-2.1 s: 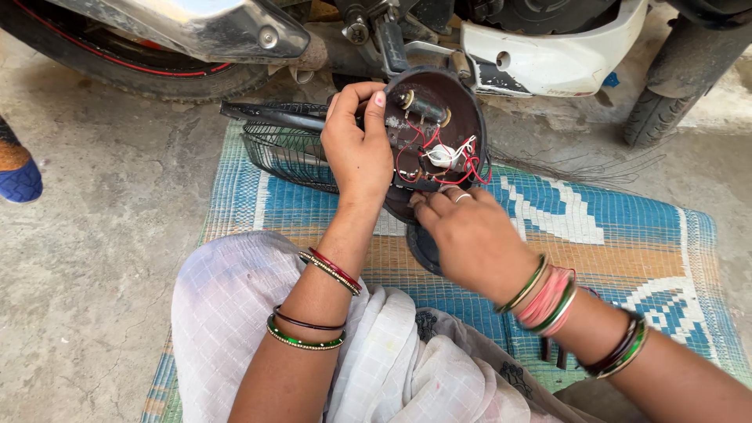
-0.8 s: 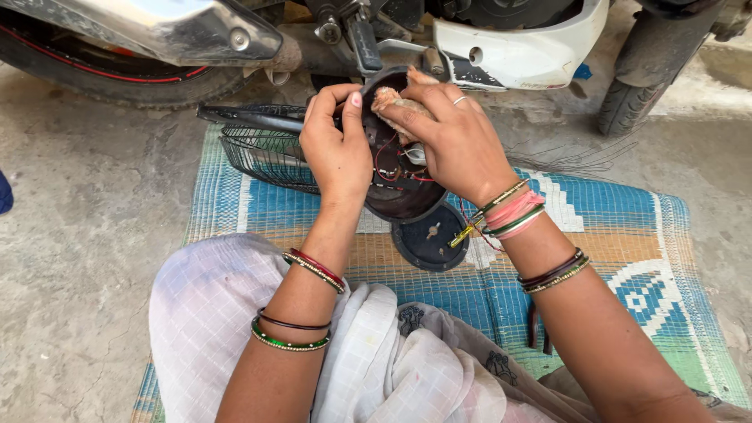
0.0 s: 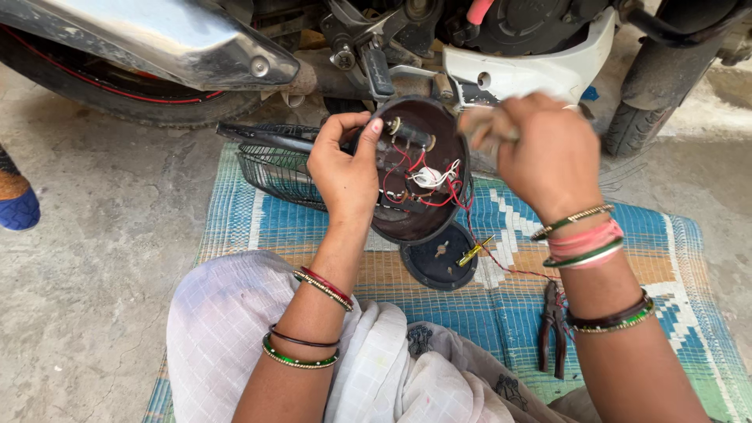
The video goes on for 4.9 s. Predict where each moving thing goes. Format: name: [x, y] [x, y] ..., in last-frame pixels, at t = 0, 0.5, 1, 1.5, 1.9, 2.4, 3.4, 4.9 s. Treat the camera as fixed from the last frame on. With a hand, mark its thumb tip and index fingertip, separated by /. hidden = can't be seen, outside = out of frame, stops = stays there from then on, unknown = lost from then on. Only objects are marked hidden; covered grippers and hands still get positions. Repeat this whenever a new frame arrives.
black table fan with open round base: [402, 167] [401, 172] [403, 176] [401, 176] [393, 173] [403, 174] [389, 176] [393, 169]
beige cleaning rag: [488, 125] [506, 129] [470, 149] [442, 158] [436, 157] [453, 143] [404, 159] [402, 230]
right hand: [491, 147]/[490, 118] [511, 138]/[517, 125] [468, 159]/[481, 155] [462, 178]/[446, 170] [449, 161]/[439, 146] [473, 148]/[458, 137] [431, 196]/[414, 172] [413, 232]/[404, 210]

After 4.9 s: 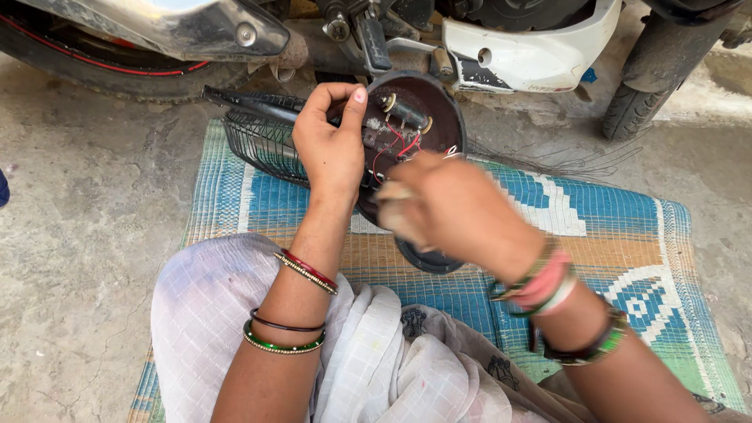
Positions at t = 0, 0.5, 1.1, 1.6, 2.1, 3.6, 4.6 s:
beige cleaning rag: [397, 209] [414, 208] [402, 223] [379, 242] [409, 198] [420, 234] hidden
right hand: [409, 211]/[399, 188] [424, 226]/[412, 209] [417, 239]/[379, 203] [390, 244]/[357, 193] [436, 228]/[419, 188] [418, 235]/[391, 203] [435, 249]/[413, 199]

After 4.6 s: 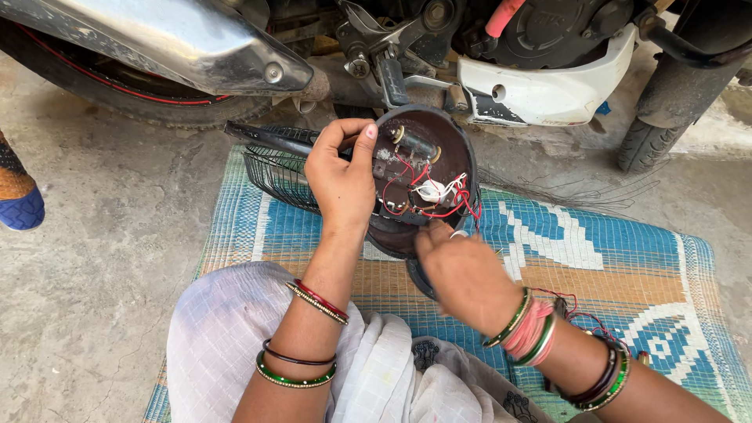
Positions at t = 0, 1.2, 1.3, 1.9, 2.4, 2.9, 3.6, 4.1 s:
beige cleaning rag: hidden [457, 254] [417, 243] [411, 270] [478, 267] [510, 223] [491, 155] [516, 207]
right hand: [442, 284]/[421, 234] [466, 254]/[453, 236] [441, 260]/[425, 229] [427, 270]/[398, 246] [486, 253]/[452, 233] [518, 216]/[500, 193] [517, 197]/[503, 175] [545, 203]/[524, 176]

